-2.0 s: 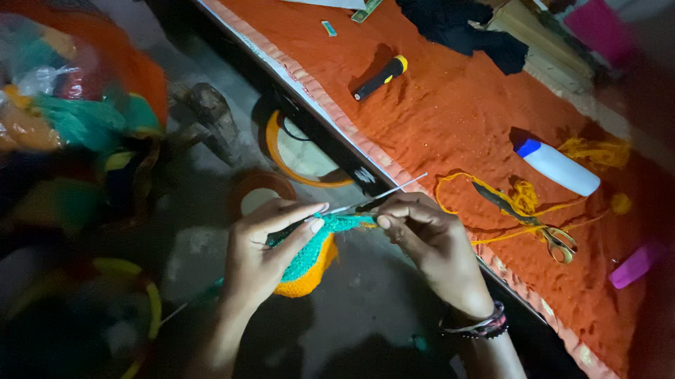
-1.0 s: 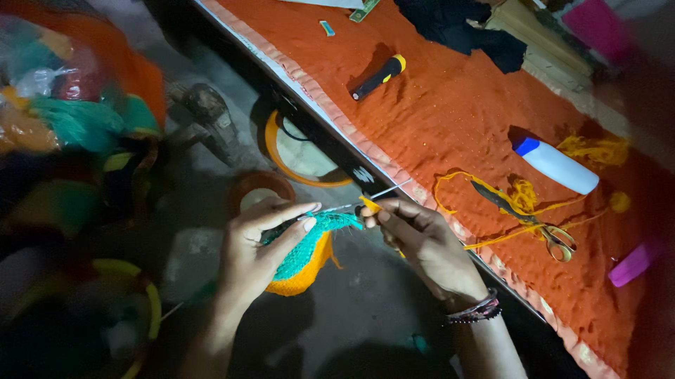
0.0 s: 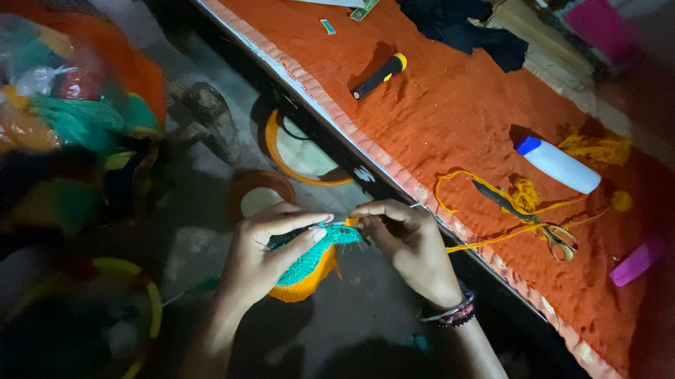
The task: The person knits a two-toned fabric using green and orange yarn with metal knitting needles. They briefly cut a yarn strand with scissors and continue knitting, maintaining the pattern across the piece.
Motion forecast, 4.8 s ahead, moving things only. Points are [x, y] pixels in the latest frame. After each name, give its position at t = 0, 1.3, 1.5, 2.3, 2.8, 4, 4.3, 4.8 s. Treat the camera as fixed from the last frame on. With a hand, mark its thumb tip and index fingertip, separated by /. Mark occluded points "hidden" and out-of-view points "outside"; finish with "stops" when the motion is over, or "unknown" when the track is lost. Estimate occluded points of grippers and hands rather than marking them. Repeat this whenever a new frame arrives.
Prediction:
metal knitting needle: [378, 215] hidden hidden [362, 196] [362, 199] [351, 203] stops
right hand: [365, 223]/[355, 215] [347, 240]/[344, 222] [351, 234]/[347, 223] [353, 223]/[349, 206] stops

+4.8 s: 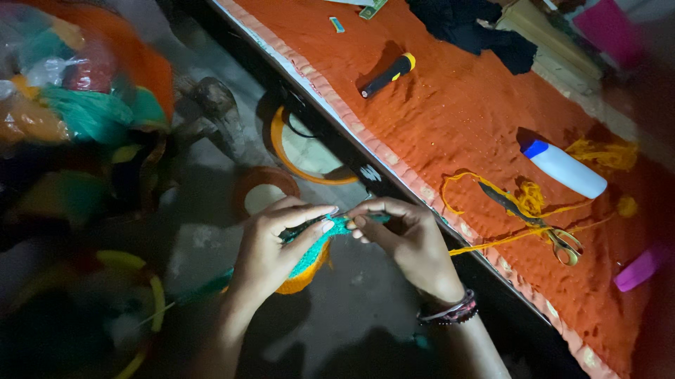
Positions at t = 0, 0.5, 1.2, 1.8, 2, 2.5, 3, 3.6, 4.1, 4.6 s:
green and orange knitted fabric: [308, 255] [307, 255] [308, 256] [309, 257] [310, 257] [308, 256] [309, 257] [310, 259] [311, 262] [315, 266]
metal knitting needle: [358, 204] [355, 204] [355, 204] [354, 204] [351, 206] [347, 202] [341, 203] [341, 201] [340, 205] hidden

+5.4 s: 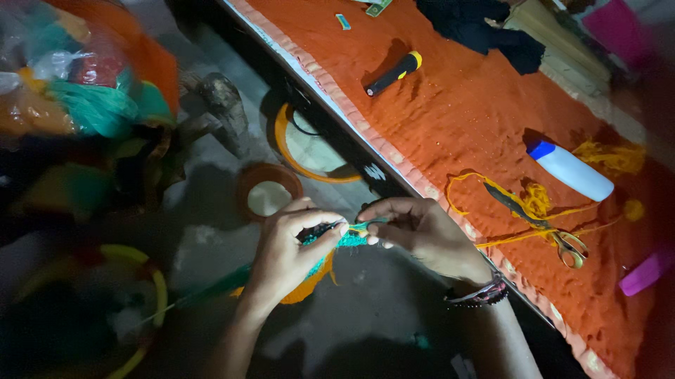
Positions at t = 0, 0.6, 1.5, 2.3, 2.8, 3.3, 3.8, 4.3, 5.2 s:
green and orange knitted fabric: [316, 264] [313, 264] [313, 264] [316, 271] [309, 278] [314, 275] [311, 270] [319, 273] [319, 266]
orange yarn strand: [485, 244] [484, 245] [467, 245] [471, 240] [457, 235] [443, 242] [464, 244] [483, 241] [498, 242]
metal knitting needle: [237, 277] [236, 275] [235, 276] [194, 328] [213, 287] [234, 308] [221, 298] [187, 314] [213, 305]
left hand: [341, 230]/[341, 218] [339, 230]/[339, 218] [340, 231]/[339, 217] [337, 237]/[346, 229] [339, 236]/[337, 226] [329, 223]/[329, 212] [342, 231]/[344, 219] [352, 242]/[353, 231] [345, 232]/[346, 221]
right hand: [372, 234]/[360, 219] [372, 235]/[364, 226] [355, 230]/[352, 222] [364, 225]/[358, 211] [359, 238]/[332, 221] [348, 240]/[337, 221] [358, 231]/[352, 216] [366, 234]/[365, 221] [387, 226]/[382, 215]

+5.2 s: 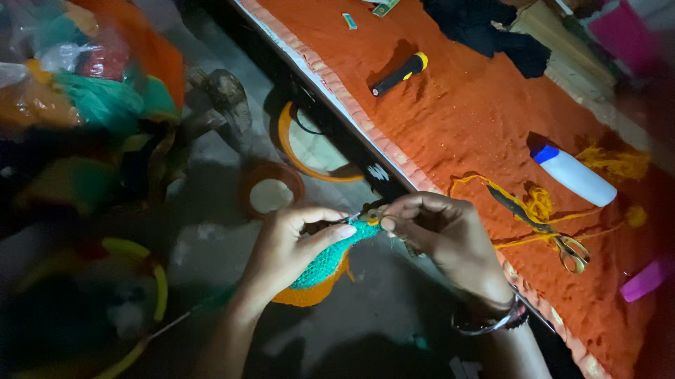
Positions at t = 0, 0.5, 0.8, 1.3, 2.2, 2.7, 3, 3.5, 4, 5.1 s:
orange yarn strand: [502, 245] [435, 255] [430, 254] [490, 248] [481, 248] [480, 247] [475, 247] [468, 248] [472, 254] [468, 235]
metal knitting needle: [216, 299] [217, 293] [221, 287] [225, 277] [227, 274] [229, 274] [230, 274] [229, 277] [231, 273] [229, 278]
left hand: [349, 231]/[350, 221] [349, 234]/[350, 222] [348, 236]/[350, 223] [351, 245]/[354, 230] [348, 241]/[350, 227] [348, 231]/[345, 220] [344, 226]/[345, 213] [342, 224]/[340, 211] stops
right hand: [391, 226]/[387, 215] [415, 214]/[405, 202] [418, 198]/[411, 196] [378, 221]/[366, 213] [366, 243]/[362, 224] [368, 230]/[363, 216] [366, 232]/[360, 220] [363, 225]/[357, 211] [364, 224]/[362, 211] [368, 225]/[356, 217]

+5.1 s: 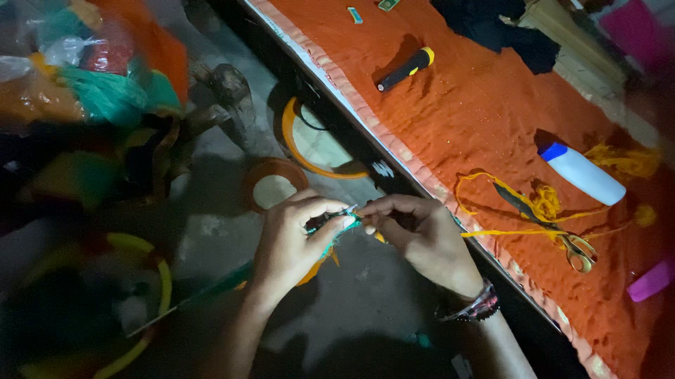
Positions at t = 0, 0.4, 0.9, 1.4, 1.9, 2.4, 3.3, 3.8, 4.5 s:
green and orange knitted fabric: [325, 253] [329, 244] [328, 248] [331, 237] [327, 232] [326, 232] [326, 229] [326, 227] [324, 275]
orange yarn strand: [475, 234] [478, 242] [478, 244] [483, 245] [476, 246] [478, 245] [459, 230] [456, 242] [465, 248]
metal knitting needle: [234, 276] [234, 277] [237, 279] [236, 272] [237, 270] [236, 271] [238, 284] [242, 300] [189, 337]
left hand: [348, 219]/[346, 206] [346, 217]/[342, 207] [349, 217]/[346, 207] [355, 229]/[352, 213] [351, 222]/[346, 210] [348, 225]/[344, 213] [343, 230]/[339, 219] [341, 219]/[338, 212] [352, 226]/[353, 213]
right hand: [373, 223]/[361, 215] [370, 226]/[359, 211] [368, 226]/[366, 214] [375, 218]/[367, 221] [369, 227]/[364, 211] [370, 226]/[368, 209] [368, 230]/[354, 217] [354, 229]/[357, 222] [363, 226]/[371, 218]

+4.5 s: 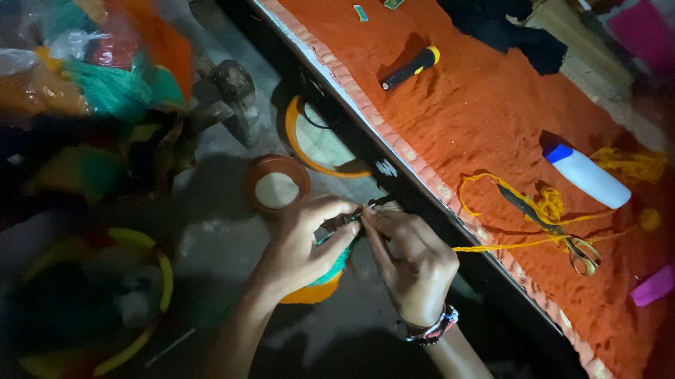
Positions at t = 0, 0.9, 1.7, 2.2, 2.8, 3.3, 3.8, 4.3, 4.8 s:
green and orange knitted fabric: [326, 274] [326, 270] [338, 278] [331, 302] [328, 281] [313, 280] [300, 266] [328, 216] [334, 245]
orange yarn strand: [469, 248] [479, 248] [446, 248] [452, 261] [504, 249] [480, 248] [464, 237] [467, 243] [468, 241]
metal knitting needle: hidden hidden hidden hidden hidden [402, 220] [411, 201] [443, 220] [444, 227]
metal knitting needle: [190, 334] [200, 333] [210, 306] [205, 297] [216, 296] [209, 293] [196, 286] [225, 304] [231, 286]
left hand: [355, 225]/[356, 212] [358, 225]/[361, 217] [371, 242]/[379, 236] [375, 260]/[383, 253] [365, 243]/[372, 233] [351, 250]/[364, 236] [334, 231]/[343, 219] [343, 211]/[332, 206] [348, 214]/[351, 197]
right hand: [366, 225]/[375, 217] [373, 225]/[376, 214] [396, 237]/[388, 232] [393, 259]/[388, 268] [384, 241]/[378, 239] [376, 243]/[372, 236] [358, 228]/[360, 215] [365, 215]/[384, 210] [369, 210]/[384, 211]

